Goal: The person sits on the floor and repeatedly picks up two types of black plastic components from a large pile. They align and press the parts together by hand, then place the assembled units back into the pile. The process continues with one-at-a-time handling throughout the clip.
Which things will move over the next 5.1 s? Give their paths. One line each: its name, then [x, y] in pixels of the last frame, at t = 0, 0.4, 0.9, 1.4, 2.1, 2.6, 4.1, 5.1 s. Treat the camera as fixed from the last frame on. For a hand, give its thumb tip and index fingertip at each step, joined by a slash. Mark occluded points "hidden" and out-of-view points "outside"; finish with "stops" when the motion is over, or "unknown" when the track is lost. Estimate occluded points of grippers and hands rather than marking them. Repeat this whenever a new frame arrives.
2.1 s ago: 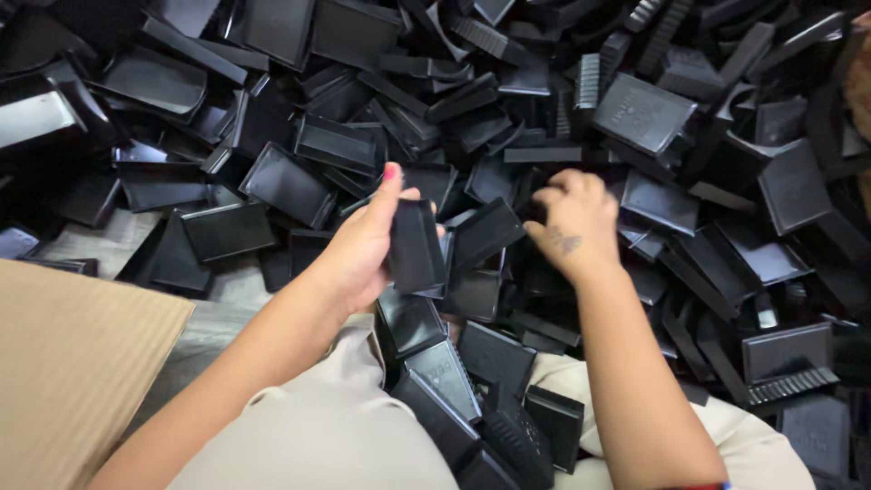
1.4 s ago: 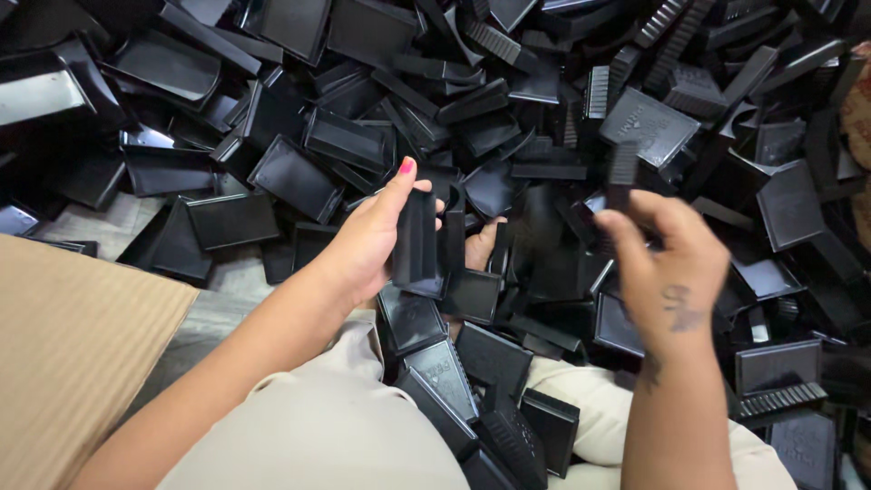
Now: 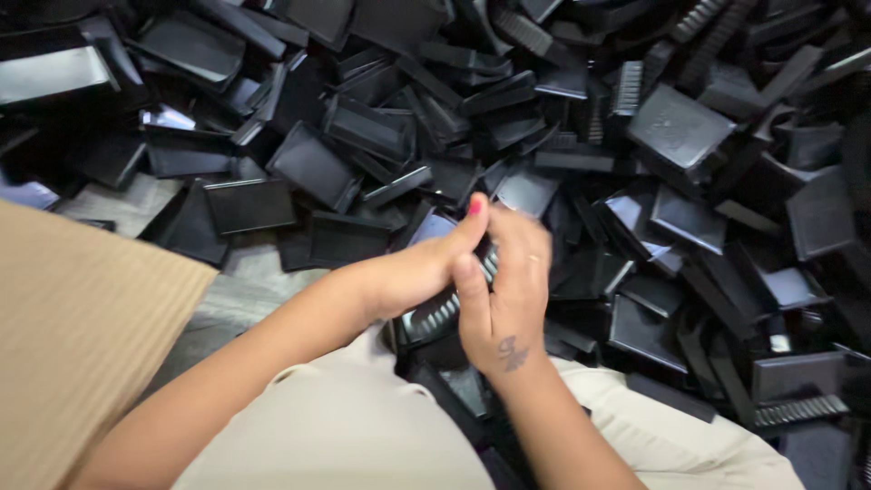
black plastic tray half: [433, 308] [540, 352] [493, 319] [490, 338] hidden hidden hidden hidden
ribbed black plastic case half: [456, 297] [551, 357] [506, 323] [498, 340] hidden hidden hidden hidden
embossed black plastic lid: [678, 127] [678, 127] [678, 127] [678, 127] [668, 129] [495, 231] hidden hidden
smooth black plastic case half: hidden hidden hidden hidden hidden hidden [616, 292] [501, 332]
left hand: [473, 202]/[515, 231] [498, 241]/[508, 236] [504, 362]/[513, 329] [493, 401]/[471, 362] [495, 237]/[485, 226] [491, 250]/[485, 213] [542, 290]/[513, 244] [496, 303]/[443, 267]
right hand: [453, 250]/[479, 216] [589, 250]/[557, 292] [592, 251]/[522, 268] [585, 269]/[502, 311] [640, 184]/[694, 89] [516, 220]/[527, 203] [606, 304]/[598, 261] [535, 332]/[502, 301]

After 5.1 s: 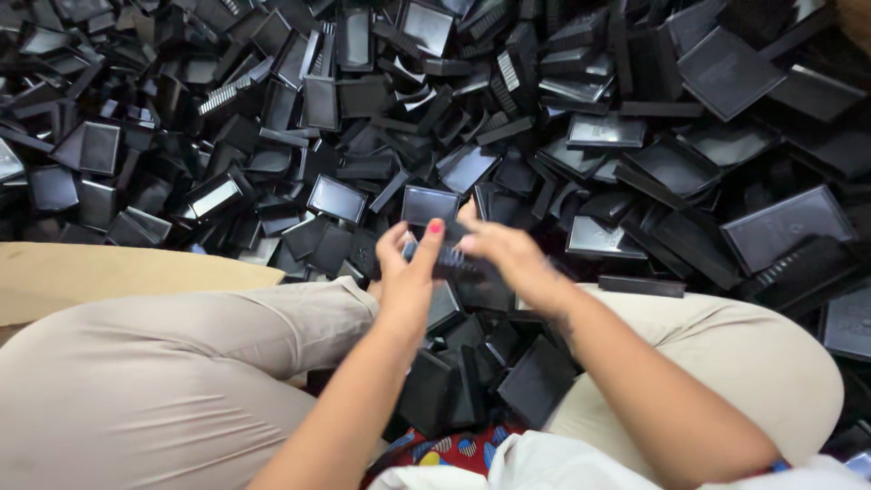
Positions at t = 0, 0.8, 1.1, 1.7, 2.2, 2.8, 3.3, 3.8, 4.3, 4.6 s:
smooth black plastic case half: [456, 259] [471, 248] [491, 293] hidden hidden hidden hidden hidden hidden hidden
black plastic case half: hidden hidden hidden hidden hidden hidden [552, 122] [483, 194] [382, 249] [458, 346]
left hand: [431, 231]/[408, 226] [443, 238]/[469, 240] [445, 214]/[490, 242] [434, 203]/[420, 185] [550, 291]/[517, 261] [549, 117]/[490, 77] [554, 153]/[552, 97] [505, 216]/[484, 181] [399, 227]/[393, 219] [414, 296]/[449, 306]
right hand: [470, 246]/[456, 238] [467, 262]/[465, 228] [486, 230]/[498, 249] [521, 211]/[518, 201] [536, 197]/[547, 221] outside [559, 72]/[539, 43] [671, 145]/[697, 135] [579, 196]/[597, 189] [538, 216]/[563, 210]

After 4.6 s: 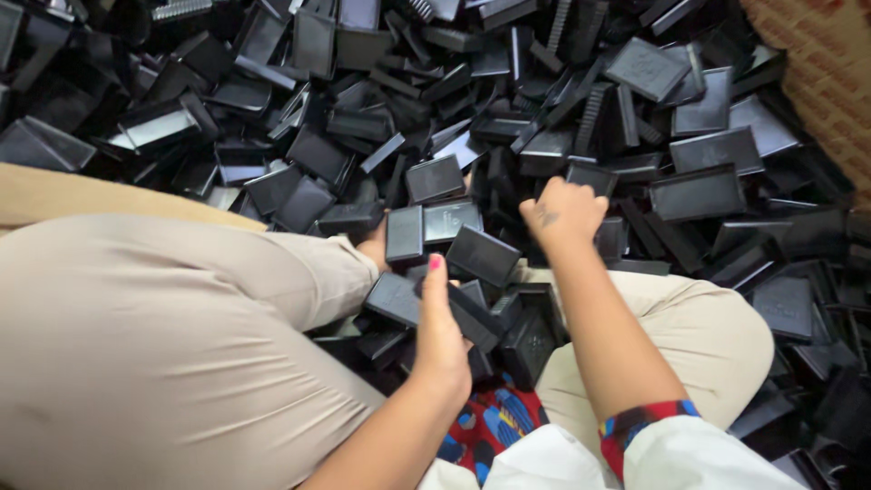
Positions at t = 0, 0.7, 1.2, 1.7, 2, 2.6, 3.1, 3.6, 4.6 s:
black plastic case half: [470, 316] [482, 285] [486, 283] [502, 192] [496, 190] hidden hidden hidden hidden
black plastic case half: [589, 181] [497, 278] [500, 275] [515, 183] [503, 187] hidden hidden hidden hidden
ribbed black plastic case half: hidden hidden hidden hidden hidden hidden [528, 208] [656, 146] [508, 193]
black plastic tray half: [404, 234] [404, 234] [404, 234] [404, 234] [404, 234] [404, 234] [404, 234] [395, 213] [509, 186]
left hand: [433, 262]/[458, 277] [463, 246]/[478, 249] [457, 237]/[474, 233] [492, 162]/[485, 151] [508, 196]/[489, 162] [521, 274]/[477, 256] [489, 294]/[470, 226] [411, 231]/[366, 221] [519, 235]/[508, 156]
right hand: [530, 205]/[553, 202] [498, 286]/[498, 237] [491, 271]/[477, 223] [505, 199]/[512, 137] [532, 228]/[514, 168] [550, 229]/[554, 212] [544, 210]/[544, 189] [653, 168]/[629, 122] [507, 245]/[509, 172]

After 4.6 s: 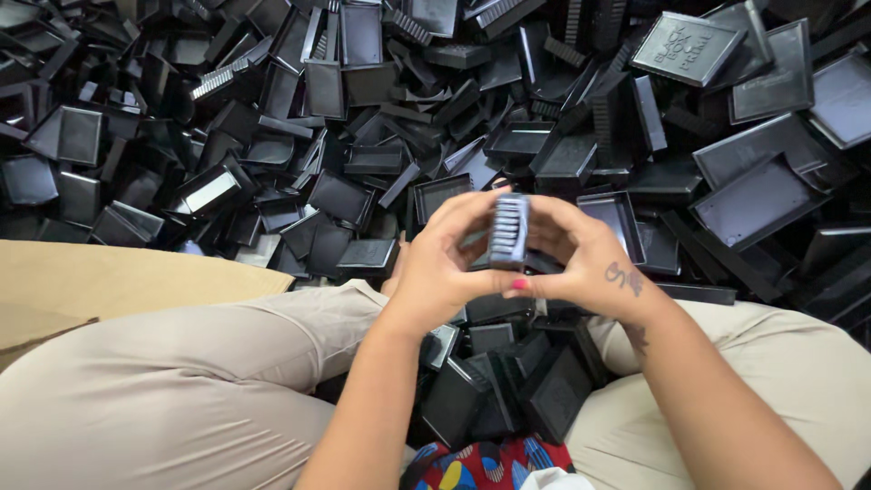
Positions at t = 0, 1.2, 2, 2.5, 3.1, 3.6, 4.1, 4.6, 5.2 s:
ribbed black plastic case half: [509, 231] [480, 292] hidden hidden hidden hidden hidden hidden hidden
black plastic tray half: [495, 234] [476, 292] hidden hidden hidden hidden hidden hidden hidden
black plastic tray half: [441, 196] [441, 196] [477, 212] [480, 198] [482, 226] hidden hidden hidden hidden
smooth black plastic case half: hidden [516, 208] [508, 206] [491, 197] [491, 232] hidden hidden hidden hidden
ribbed black plastic case half: hidden hidden hidden hidden hidden hidden [520, 240] [548, 226] [548, 230]
left hand: [519, 282]/[504, 191] [443, 307]/[467, 269] [457, 180]/[493, 177] [452, 189]/[483, 189] [489, 207]/[473, 177] [534, 353]/[499, 323] [507, 186]/[531, 198] [549, 195]/[547, 172] [568, 207]/[550, 175]
right hand: [514, 289]/[513, 204] [530, 241]/[521, 184] [499, 185]/[524, 160] [490, 214]/[508, 180] [482, 268]/[485, 187] [596, 121]/[627, 64] [546, 269]/[571, 207] [554, 248]/[573, 204] [566, 245]/[580, 198]

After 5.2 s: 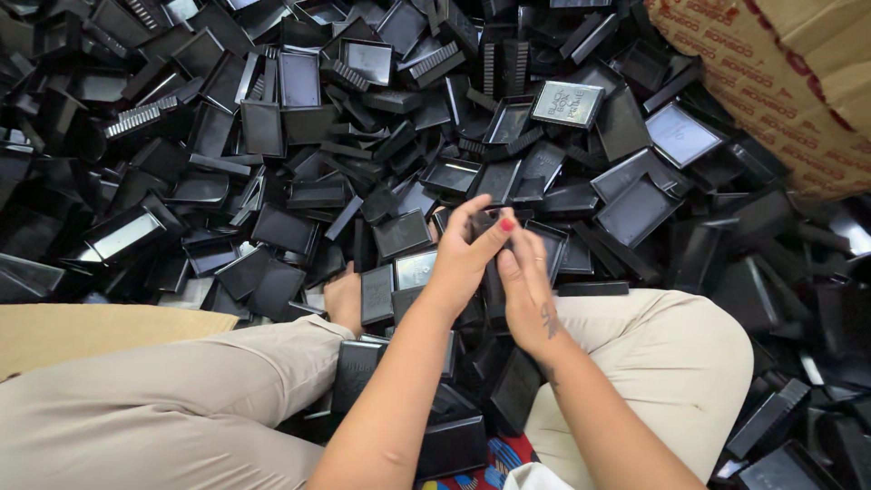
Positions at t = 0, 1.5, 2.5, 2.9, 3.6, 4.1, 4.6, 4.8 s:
ribbed black plastic case half: [490, 245] [436, 241] [463, 271] [463, 281] [471, 316] [462, 324] hidden hidden
black plastic case half: hidden [504, 179] [521, 227] [481, 235] [508, 295] [499, 319] hidden hidden
left hand: [504, 224]/[485, 200] [453, 234]/[435, 216] [473, 226]/[489, 231] [473, 221]/[483, 207] [524, 280]/[525, 263] [526, 303]/[508, 297] [437, 242]/[471, 231] [457, 222]/[454, 219]
right hand: [507, 256]/[513, 217] [486, 170]/[533, 121] [526, 209]/[534, 174] [472, 254]/[498, 205] [525, 223]/[502, 250] [544, 226]/[519, 278] [476, 313]/[473, 317] [516, 246]/[527, 211]

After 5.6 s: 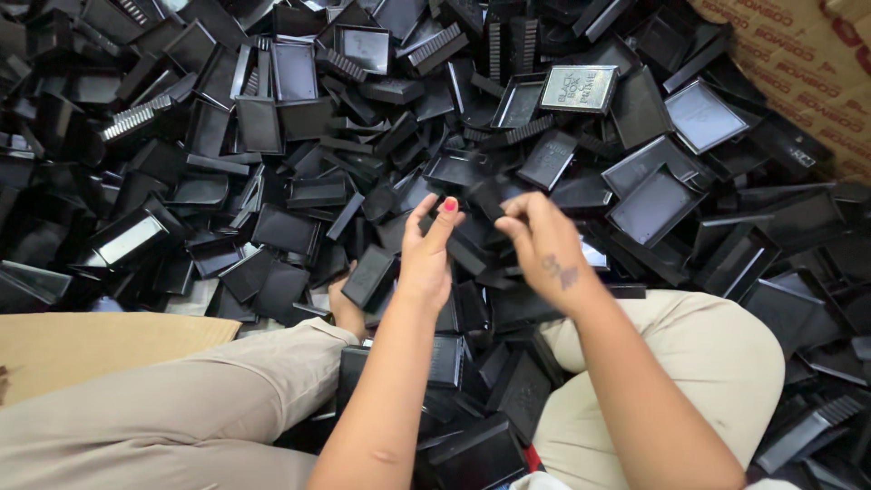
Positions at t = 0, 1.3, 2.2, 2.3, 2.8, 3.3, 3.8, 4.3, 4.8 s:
black plastic tray half: [493, 204] [500, 226] [473, 237] [475, 242] [459, 278] [462, 254] [466, 260] [463, 257] [437, 255]
ribbed black plastic case half: hidden [453, 239] [464, 242] [467, 247] [447, 274] [455, 252] [460, 260] [464, 260] [437, 256]
ribbed black plastic case half: hidden hidden hidden hidden hidden hidden [488, 249] [483, 237] [459, 241]
left hand: [449, 205]/[438, 194] [421, 182]/[450, 168] [463, 198]/[473, 183] [470, 201]/[472, 188] [425, 200]/[447, 230] [422, 207]/[441, 211] [462, 216]/[471, 213] [458, 204]/[465, 209] [444, 206]/[440, 188]
right hand: [507, 223]/[517, 216] [481, 269]/[515, 207] [468, 251]/[481, 193] [467, 253]/[481, 200] [465, 245]/[465, 219] [513, 151]/[550, 96] [504, 201]/[503, 177] [500, 224]/[496, 197] [473, 263]/[467, 230]

